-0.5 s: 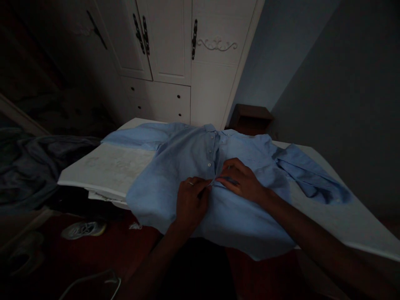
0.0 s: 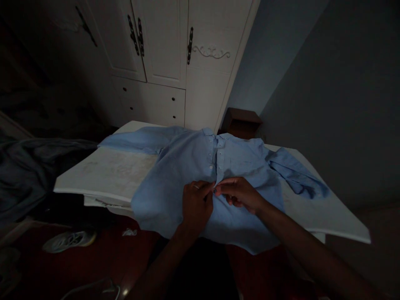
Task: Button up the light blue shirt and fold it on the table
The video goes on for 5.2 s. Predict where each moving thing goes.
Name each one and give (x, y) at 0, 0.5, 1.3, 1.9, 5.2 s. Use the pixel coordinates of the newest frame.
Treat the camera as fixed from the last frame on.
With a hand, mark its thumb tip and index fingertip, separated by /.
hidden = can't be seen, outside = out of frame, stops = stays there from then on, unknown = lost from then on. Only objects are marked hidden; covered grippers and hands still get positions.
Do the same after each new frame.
light blue button-up shirt: (214, 181) (213, 177) (213, 175) (212, 175) (214, 172)
left hand: (210, 188)/(218, 183) (212, 188)/(215, 185) (210, 187)/(211, 192) (213, 196)/(203, 181) unknown
right hand: (216, 189)/(216, 190) (215, 188)/(216, 190) (219, 190)/(218, 190) (220, 189)/(222, 176) (221, 168)/(208, 168)

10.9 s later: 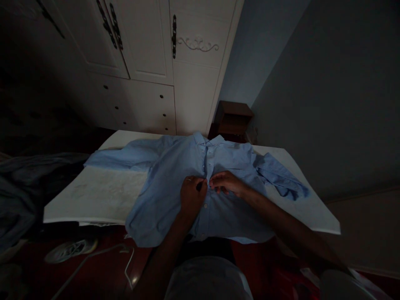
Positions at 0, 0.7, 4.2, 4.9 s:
left hand: (205, 181)/(206, 183) (203, 182)/(203, 179) (191, 252)/(191, 249) (202, 167)/(205, 166)
right hand: (211, 185)/(209, 185) (217, 185)/(217, 168) (216, 169)/(207, 156) (215, 168)/(209, 156)

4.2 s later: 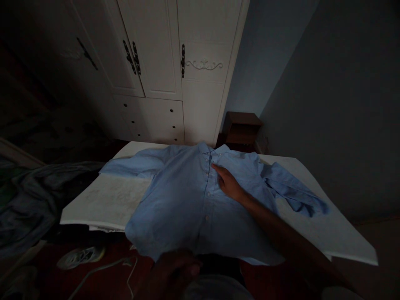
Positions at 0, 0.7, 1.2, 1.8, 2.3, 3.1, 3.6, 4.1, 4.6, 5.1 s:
left hand: (189, 268)/(190, 265) (206, 176)/(208, 176) (205, 175)/(207, 177) (208, 174)/(213, 175) stops
right hand: (220, 179)/(210, 166) (219, 178)/(212, 166) (215, 175)/(203, 172) (214, 175)/(209, 176) (212, 177)/(209, 177) (214, 175)/(211, 175) (212, 176)/(211, 176) (212, 177)/(207, 176) (213, 175)/(210, 175) (213, 176)/(211, 175)

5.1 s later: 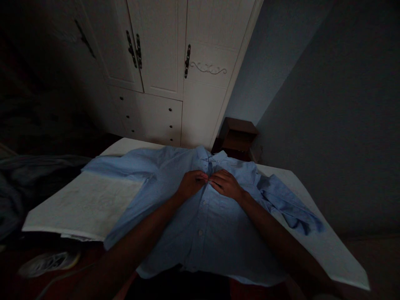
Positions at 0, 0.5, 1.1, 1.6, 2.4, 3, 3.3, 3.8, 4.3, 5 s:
right hand: (210, 183)/(208, 182) (210, 182)/(208, 182) (210, 181)/(208, 180) (210, 184)/(207, 181) (210, 185)/(205, 181) (210, 185)/(206, 181) (212, 183)/(207, 180) (213, 175)/(214, 178) (211, 183)/(211, 184) (212, 184)/(211, 184)

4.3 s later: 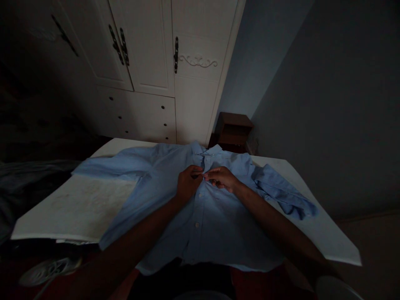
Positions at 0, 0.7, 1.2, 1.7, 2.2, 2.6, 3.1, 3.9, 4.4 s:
light blue button-up shirt: (200, 197) (200, 198) (200, 199) (200, 199) (199, 199) (198, 201) (191, 210) (185, 217) (185, 217)
left hand: (201, 176)/(202, 170) (202, 173)/(202, 175) (200, 175)/(201, 178) (193, 173)/(191, 165) (188, 174)/(185, 163) (135, 159)/(132, 154) (109, 149)/(109, 150) (178, 233)/(176, 204) (176, 183)/(180, 181)
right hand: (205, 177)/(206, 178) (206, 178)/(205, 178) (203, 176)/(204, 177) (206, 178)/(210, 162) (218, 184)/(221, 167) (256, 183)/(255, 167) (282, 174)/(279, 168) (221, 260)/(225, 233) (214, 217)/(204, 203)

